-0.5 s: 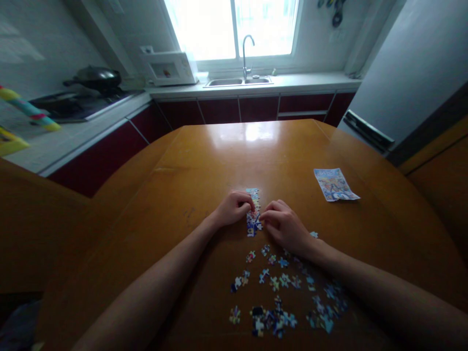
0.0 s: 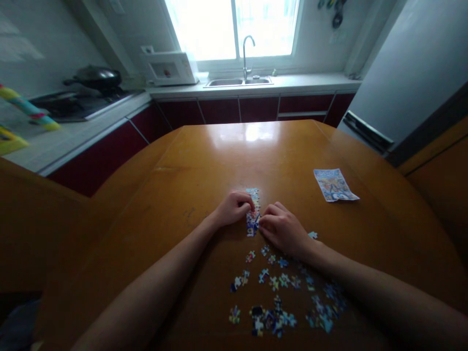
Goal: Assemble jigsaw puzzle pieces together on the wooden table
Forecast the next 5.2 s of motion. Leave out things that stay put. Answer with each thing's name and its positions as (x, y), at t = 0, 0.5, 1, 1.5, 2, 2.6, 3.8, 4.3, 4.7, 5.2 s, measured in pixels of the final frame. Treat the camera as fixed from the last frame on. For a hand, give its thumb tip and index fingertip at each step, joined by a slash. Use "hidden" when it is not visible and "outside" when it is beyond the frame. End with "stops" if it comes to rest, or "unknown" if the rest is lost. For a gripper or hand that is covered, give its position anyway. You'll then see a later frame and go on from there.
dark blue and white puzzle piece: (259, 225) (262, 222) (286, 220) stops
blue puzzle piece with white end: (235, 285) (235, 285) (235, 285) (235, 285) (236, 275) (256, 226) stops
left hand: (248, 207)/(254, 214) (248, 207)/(255, 214) (247, 206)/(255, 213) (248, 206)/(255, 212) (249, 206)/(255, 212) (248, 206)/(255, 213) (248, 207)/(255, 213) (251, 216)/(251, 226) (254, 220)/(253, 231) (255, 218)/(256, 229)
right hand: (262, 227)/(261, 231) (268, 221)/(265, 225) (289, 218)/(288, 221) (247, 267)/(248, 272) (239, 273)/(244, 274) (259, 226)/(262, 230) (260, 225)/(264, 232) (261, 227)/(258, 233) (262, 226)/(255, 231) (266, 226)/(258, 233)

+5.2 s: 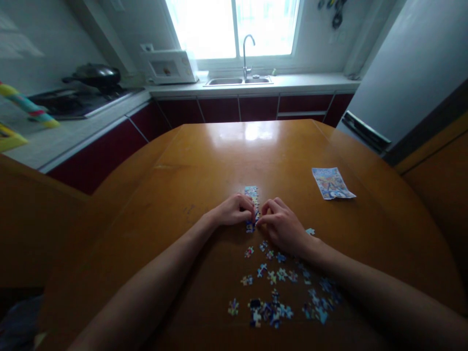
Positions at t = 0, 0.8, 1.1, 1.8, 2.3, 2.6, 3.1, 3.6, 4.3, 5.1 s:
dark blue and white puzzle piece: (286, 217) (286, 217) (286, 217) (286, 217) (286, 217) (286, 217) (286, 217) (295, 235) (296, 238) hidden
navy and white patterned puzzle piece: (256, 318) (256, 318) (256, 318) (256, 318) (256, 318) (256, 318) (256, 318) (256, 318) (253, 319) (258, 255)
left hand: (253, 215)/(255, 225) (254, 216)/(255, 225) (251, 214)/(255, 223) (250, 207)/(255, 217) stops
right hand: (264, 223)/(256, 230) (268, 216)/(260, 223) (284, 202)/(276, 205) (290, 249)/(287, 251) (285, 239)/(287, 243) (299, 211)/(299, 213) (299, 211)/(296, 212) (295, 232)/(300, 240) (251, 323)/(260, 315) (261, 259)/(265, 263)

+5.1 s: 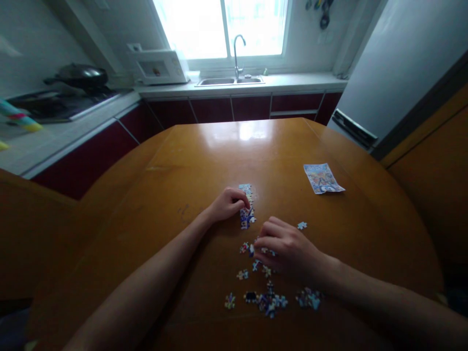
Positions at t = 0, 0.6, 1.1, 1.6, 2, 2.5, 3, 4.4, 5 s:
navy and white patterned puzzle piece: (252, 250) (251, 223) stops
right hand: (255, 252)/(259, 256) (254, 224)/(259, 229) (253, 224)/(258, 229) (253, 226)/(258, 230) (255, 225)/(256, 231) (255, 227)/(254, 231) (254, 222)/(252, 226) (281, 187)/(280, 189) (284, 190)/(281, 187)

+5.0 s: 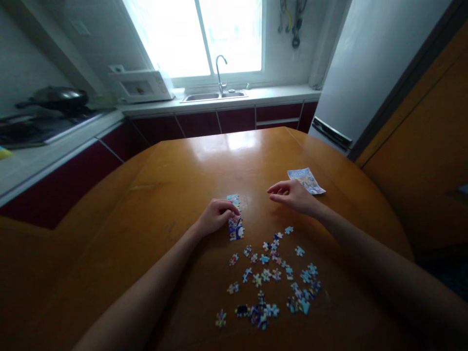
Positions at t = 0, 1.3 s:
light blue puzzle piece: (300, 251) (251, 193)
left hand: (229, 212)/(238, 216) (230, 203)/(238, 198)
right hand: (269, 197)/(267, 195) (251, 191)/(249, 192)

